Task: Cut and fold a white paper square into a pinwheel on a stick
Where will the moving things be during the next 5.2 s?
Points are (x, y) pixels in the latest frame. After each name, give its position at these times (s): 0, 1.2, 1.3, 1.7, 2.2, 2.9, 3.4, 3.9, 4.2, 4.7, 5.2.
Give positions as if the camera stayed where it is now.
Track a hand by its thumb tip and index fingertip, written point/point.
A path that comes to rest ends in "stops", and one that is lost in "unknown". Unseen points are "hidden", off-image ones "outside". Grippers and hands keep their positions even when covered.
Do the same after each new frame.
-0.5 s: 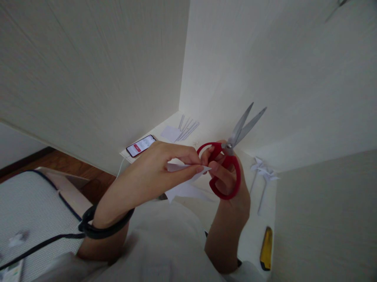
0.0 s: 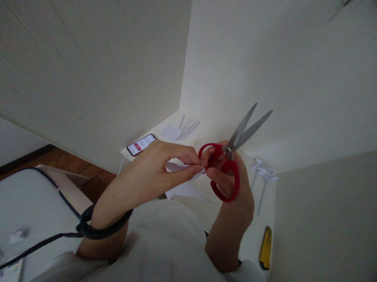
red-handled scissors: (229, 150) (231, 151) (232, 151) (237, 151) (233, 152) (241, 154) (242, 155) (243, 154) (245, 153) (249, 153) (252, 156)
white paper square with diagonal cuts: (184, 181) (184, 177) (184, 176) (185, 176) (185, 175) (187, 169) (189, 169) (190, 168) (190, 168) (191, 169) (194, 170)
left hand: (203, 167)/(199, 178) (203, 165)/(199, 172) (202, 164)/(200, 171) (201, 162)/(199, 170) (199, 164)/(198, 171) (199, 159)/(201, 163) (200, 159)/(207, 162) (203, 157)/(208, 162) (200, 155)/(209, 162) (205, 155)/(211, 162) (203, 158)/(207, 162)
right hand: (202, 170)/(212, 154) (199, 164)/(220, 153) (198, 164)/(221, 152) (205, 161)/(221, 152) (201, 162)/(223, 153) (205, 160)/(226, 152) (208, 159)/(225, 151) (207, 156)/(228, 151) (208, 156)/(227, 150) (209, 155)/(228, 149) (211, 162)/(229, 152)

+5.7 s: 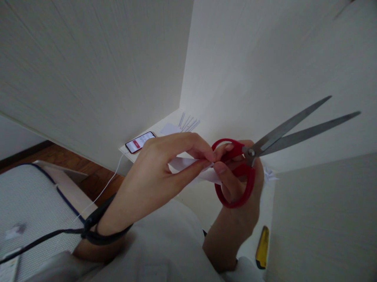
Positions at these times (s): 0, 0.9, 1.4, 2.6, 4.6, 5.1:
white paper square with diagonal cuts: (196, 169) (192, 168) (192, 168) (191, 167) (195, 196) (193, 200)
left hand: (210, 158)/(213, 164) (204, 158)/(211, 160) (200, 154)/(206, 158) (200, 155)/(207, 158) (206, 168)/(211, 163) (215, 171)/(214, 167)
right hand: (211, 161)/(229, 151) (205, 162)/(227, 150) (209, 158)/(227, 150) (206, 154)/(235, 149) unknown

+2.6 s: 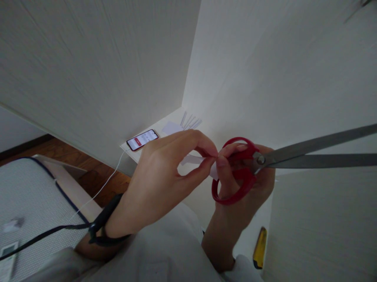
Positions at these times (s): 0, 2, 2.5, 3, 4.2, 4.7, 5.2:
red-handled scissors: (260, 160) hidden hidden (275, 160) (266, 161) (247, 165) (230, 166)
white paper square with diagonal cuts: (199, 166) (203, 195) (202, 200) (200, 197) (201, 201) (200, 198) (198, 200)
left hand: (207, 155)/(215, 158) (214, 168)/(221, 164) (224, 171)/(223, 168) (215, 167)/(221, 164) (211, 161)/(220, 167) (205, 154)/(216, 161) (205, 158)/(215, 164)

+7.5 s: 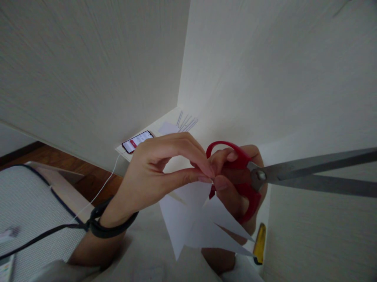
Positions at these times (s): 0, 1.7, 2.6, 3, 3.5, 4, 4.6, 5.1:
red-handled scissors: hidden hidden (253, 191) (258, 194) (257, 189) (250, 185) (250, 180) (232, 166)
white paper square with diagonal cuts: (198, 213) (187, 212) (190, 215) (193, 227) (192, 227) (187, 223) (183, 209) (182, 208)
left hand: (219, 179)/(219, 179) (208, 180)/(204, 170) (203, 173)/(209, 171) (203, 178)/(209, 175) (210, 181)/(213, 176) (207, 177)/(215, 171) (195, 178)/(213, 169) (203, 166)/(194, 155)

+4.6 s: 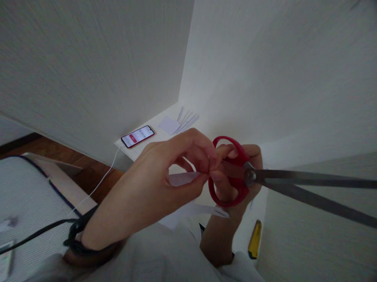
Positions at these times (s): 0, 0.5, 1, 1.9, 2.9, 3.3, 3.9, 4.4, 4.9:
red-handled scissors: (252, 176) (234, 162) (216, 169) (214, 171) (214, 170) (213, 168) (215, 173) stops
white paper square with diagonal cuts: (186, 202) (186, 201) (188, 216) (181, 216) stops
left hand: (198, 174)/(216, 165) (206, 162)/(200, 151) (201, 163)/(190, 154) (197, 162)/(182, 158) (198, 162)/(172, 159) (197, 159)/(171, 157) (200, 163)/(170, 160) (199, 163)/(169, 161) (199, 163)/(165, 161)
right hand: (210, 171)/(235, 159) (221, 189)/(220, 157) (198, 176)/(217, 165) (200, 176)/(217, 170) (211, 175)/(218, 171) (208, 173)/(217, 169) (209, 180)/(219, 171) (212, 175)/(220, 171) (213, 176)/(221, 172)

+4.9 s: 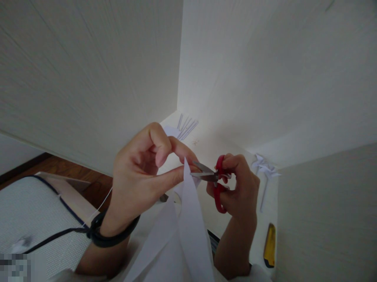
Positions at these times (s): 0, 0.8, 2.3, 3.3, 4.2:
red-handled scissors: (214, 176) (217, 177) (216, 177) (221, 170) (245, 153)
white paper square with diagonal cuts: (178, 223) (176, 221) (180, 220) (190, 215) (186, 180)
left hand: (195, 169)/(160, 170) (195, 170)/(162, 171) (195, 170)/(158, 174) (189, 162)/(166, 169) (186, 147)/(178, 147)
right hand: (214, 181)/(221, 176) (216, 185)/(221, 175) (216, 181)/(221, 176) (204, 173)/(218, 169) (234, 173)/(228, 155)

